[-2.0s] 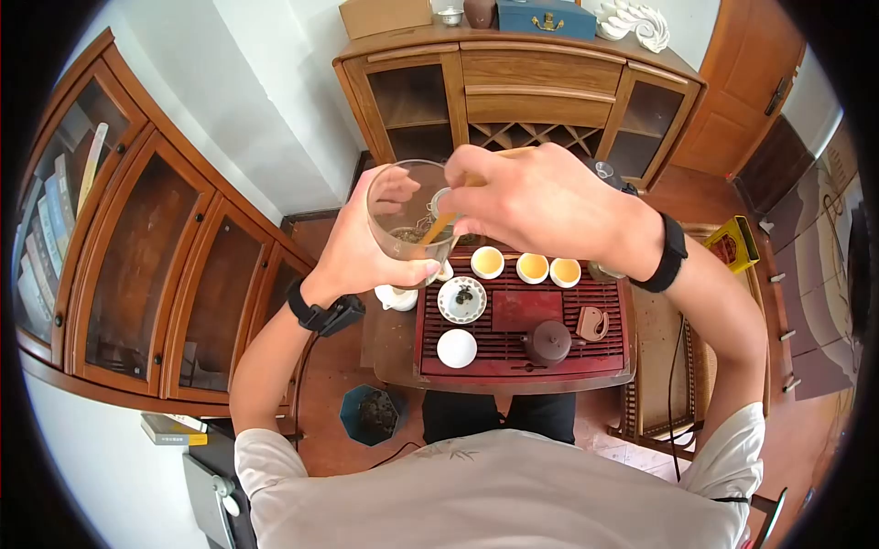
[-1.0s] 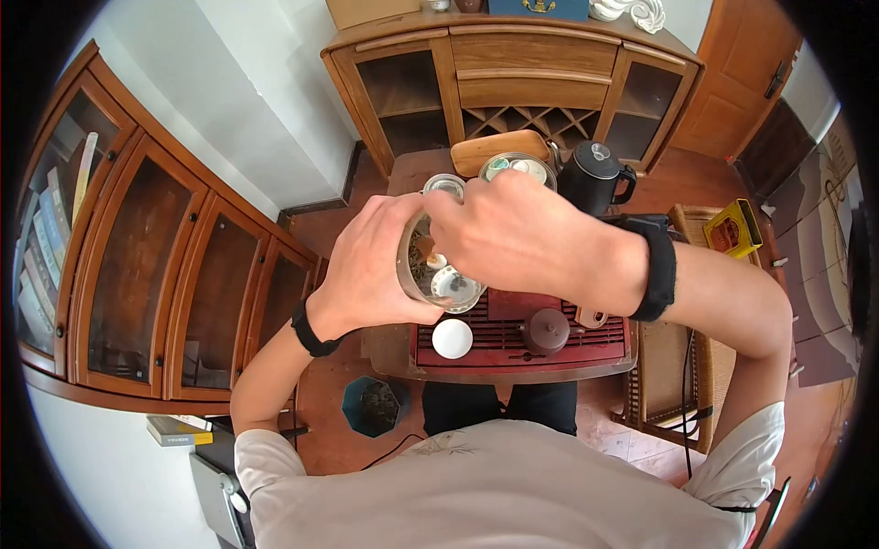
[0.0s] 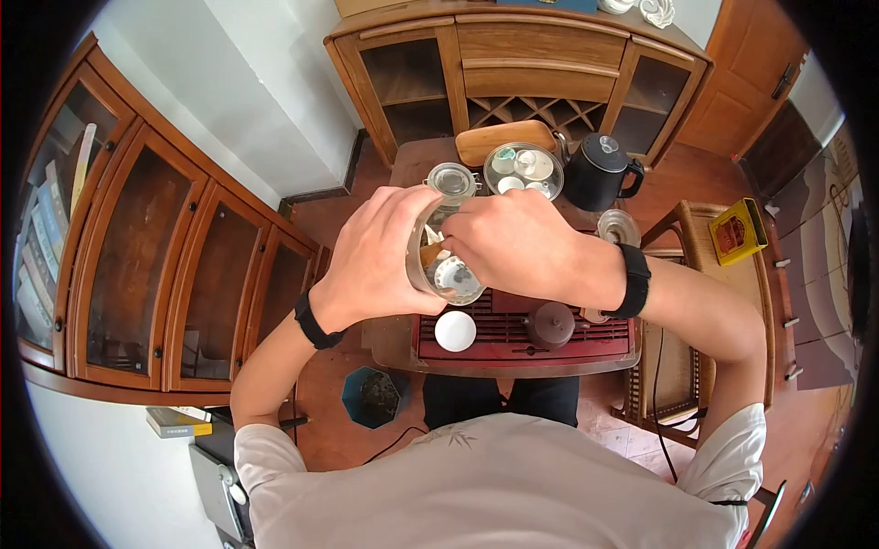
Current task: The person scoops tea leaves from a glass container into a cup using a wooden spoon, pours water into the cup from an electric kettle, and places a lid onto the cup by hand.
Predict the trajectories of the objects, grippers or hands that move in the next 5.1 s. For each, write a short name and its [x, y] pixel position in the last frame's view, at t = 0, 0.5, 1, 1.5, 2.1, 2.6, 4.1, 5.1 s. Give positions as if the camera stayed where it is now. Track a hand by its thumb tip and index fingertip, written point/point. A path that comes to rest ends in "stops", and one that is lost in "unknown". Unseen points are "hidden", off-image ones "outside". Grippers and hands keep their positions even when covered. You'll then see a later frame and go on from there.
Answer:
clear glass container: [442, 250] [441, 249] [433, 247] [422, 244] [386, 229] [383, 233] [416, 234] [416, 220]
wooden spoon: [434, 253] [444, 251] [466, 237] [482, 230] [508, 250] [490, 270] [412, 215] [431, 217]
left hand: [441, 288]/[441, 195] [437, 287]/[438, 197] [430, 286]/[422, 196] [426, 283]/[409, 197] [399, 269]/[359, 188] [397, 272]/[356, 192] [427, 262]/[401, 182] [434, 255]/[388, 174]
right hand: [471, 248]/[474, 242] [468, 240]/[471, 244] [501, 223]/[497, 224] [519, 214]/[515, 221] [541, 239]/[539, 239] [520, 278]/[511, 264] [457, 225]/[441, 209] [447, 221]/[453, 202]

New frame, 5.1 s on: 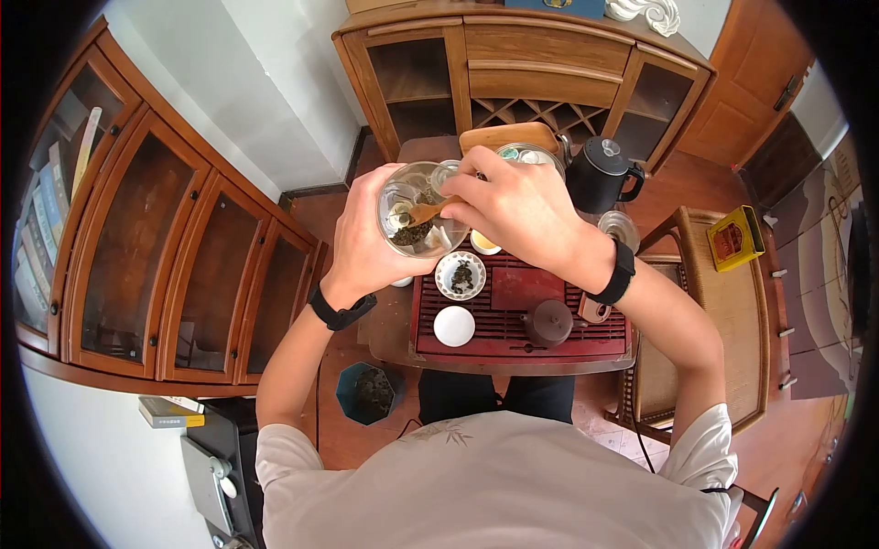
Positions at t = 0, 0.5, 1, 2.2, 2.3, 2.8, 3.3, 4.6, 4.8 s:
clear glass container: [422, 211] [426, 225] [426, 232] [449, 229] [444, 226] [425, 223] [392, 215] [381, 220] [399, 215]
wooden spoon: [437, 209] [440, 211] [434, 229] [469, 229] [468, 228] [485, 219] [509, 248] [504, 218] [461, 195]
left hand: [437, 247]/[395, 165] [440, 253]/[410, 177] [439, 256]/[416, 182] [440, 260]/[436, 187] [437, 259]/[430, 185] [423, 257]/[409, 184] [403, 248]/[374, 177] [397, 250]/[364, 182] [409, 245]/[379, 172]
right hand: [453, 213]/[459, 194] [480, 229]/[468, 211] [483, 243]/[473, 226] [503, 220]/[498, 222] [509, 224]/[502, 228] [535, 213]/[528, 218] [554, 238]/[551, 239] [565, 219]/[556, 216] [521, 189]/[516, 184]

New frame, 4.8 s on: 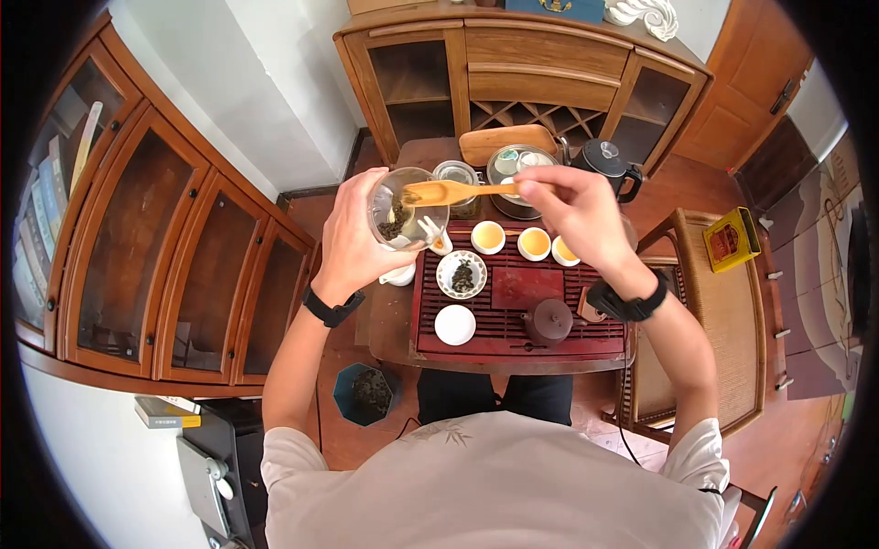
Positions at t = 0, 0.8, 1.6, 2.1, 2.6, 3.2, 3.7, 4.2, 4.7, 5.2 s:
clear glass container: [407, 210] [405, 193] [382, 140] [400, 150] [407, 151] stops
wooden spoon: [468, 191] [411, 193] [378, 140] [398, 149] [407, 151] stops
left hand: [412, 242]/[384, 170] [422, 231]/[378, 155] [397, 149]/[360, 114] [409, 160]/[384, 129] [417, 163]/[392, 134] [387, 182]/[364, 141] [395, 309]/[357, 264] [468, 349]/[435, 295] [466, 345]/[442, 297] [474, 344]/[454, 311]
right hand: [524, 188]/[519, 183] [415, 176]/[417, 160] [549, 154]/[551, 135] [646, 226]/[649, 211] [634, 221]/[644, 207] [602, 258]/[611, 193] [595, 313]/[602, 282] [597, 311]/[609, 283] [579, 326]/[583, 314] [593, 328]/[594, 320]

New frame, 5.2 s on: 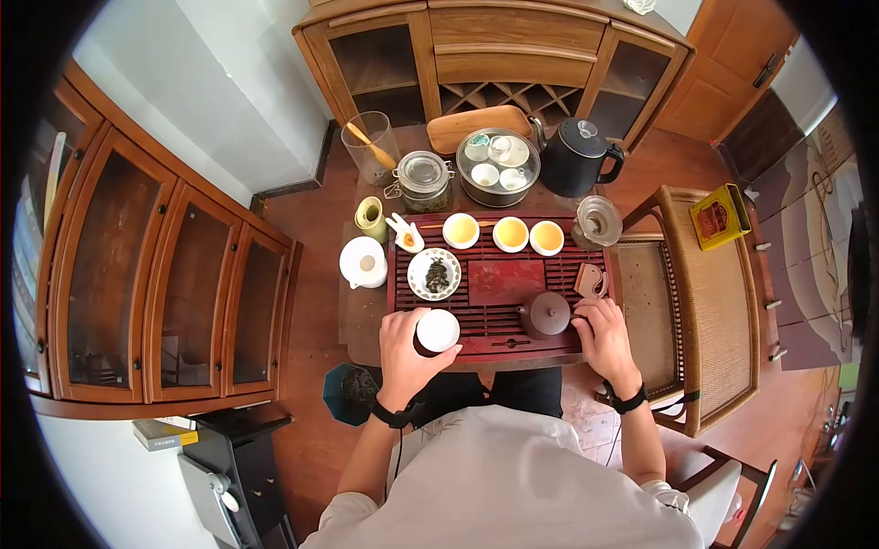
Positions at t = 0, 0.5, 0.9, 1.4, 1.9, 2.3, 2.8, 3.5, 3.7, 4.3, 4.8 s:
round white lid: [438, 329] [457, 330] stops
left hand: [453, 346]/[429, 314] [472, 348]/[448, 313] [445, 341]/[401, 303] [440, 306]/[404, 263] [442, 306]/[404, 255] [451, 304]/[416, 250] [453, 306]/[411, 249] [445, 309]/[406, 254] [447, 309]/[412, 254] stops
right hand: [578, 321]/[579, 313] [593, 322]/[595, 314] [643, 291]/[642, 293] [646, 149]/[639, 153] [605, 131]/[603, 149] [611, 131]/[601, 152] [649, 135]/[654, 148] [661, 176]/[651, 165] [659, 164]/[651, 157] [612, 132]/[608, 142] [618, 135]/[610, 159]

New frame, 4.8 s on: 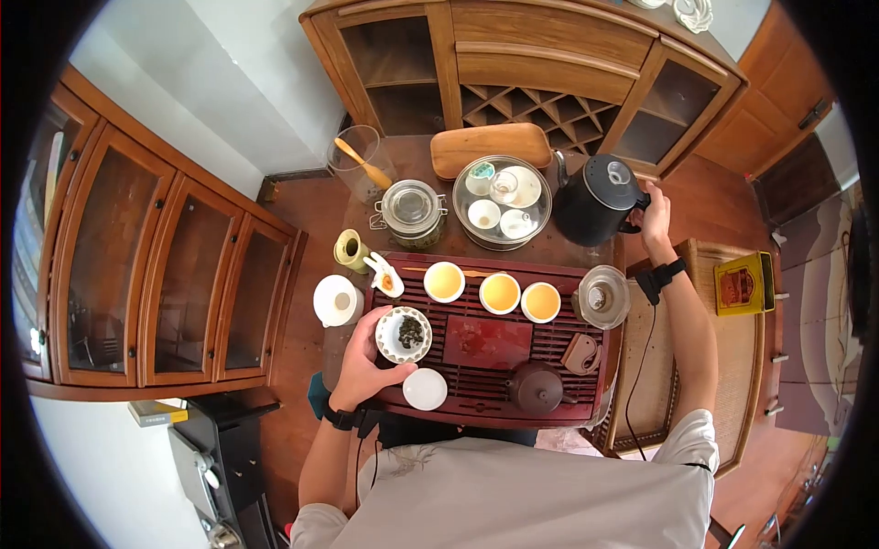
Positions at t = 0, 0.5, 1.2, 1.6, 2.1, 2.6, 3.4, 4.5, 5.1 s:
cup with patterned rim: [404, 335] [402, 335] [390, 340] [378, 351] [369, 363] [376, 365] stops
black electric kettle: [596, 199] [636, 171] [548, 310] [492, 342] [484, 369] [482, 377] [477, 389] [472, 397] [471, 395]
left hand: [414, 369]/[389, 307] [415, 367]/[389, 309] [403, 373]/[380, 314] [393, 385]/[366, 320] [385, 399]/[358, 330] [391, 402]/[365, 333] [399, 401]/[374, 329] [400, 399]/[372, 334] [397, 397]/[368, 334]
right hand: [651, 179]/[637, 206] [710, 157]/[697, 180] [673, 228]/[651, 249] [608, 249]/[599, 294] [585, 281]/[595, 335] [574, 296]/[603, 329] [564, 311]/[603, 327] stops

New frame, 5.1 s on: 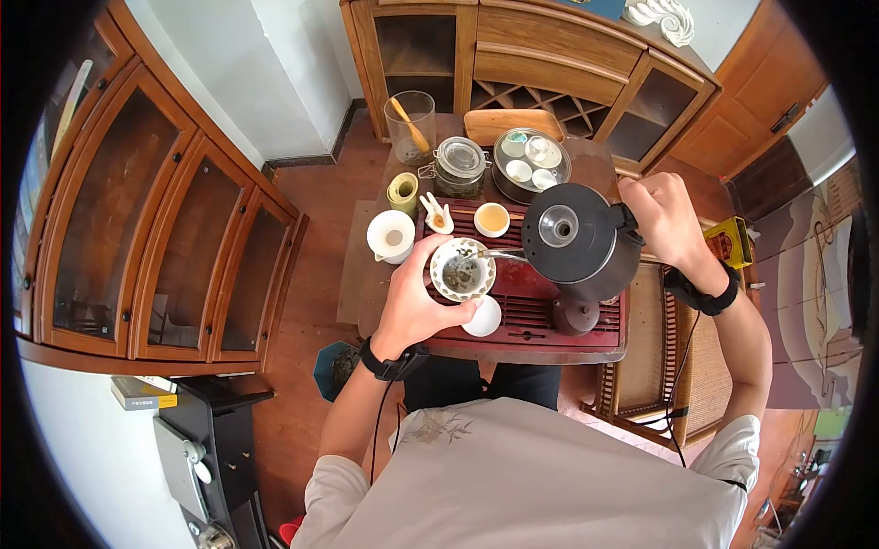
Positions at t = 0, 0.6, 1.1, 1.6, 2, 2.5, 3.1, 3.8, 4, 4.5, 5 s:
black electric kettle: [580, 242] [579, 242] [578, 242] [578, 243] [578, 242] [579, 241] [589, 219] [648, 139] [641, 141] [619, 156] [608, 163]
right hand: [626, 188]/[646, 204] [624, 185]/[648, 207] [624, 187]/[648, 206] [626, 193]/[645, 207] [626, 191]/[647, 206] [633, 189]/[647, 215] [663, 178]/[654, 198] [712, 137]/[703, 144] [699, 142]/[691, 154] [669, 153]/[663, 167] [655, 160]/[647, 170]

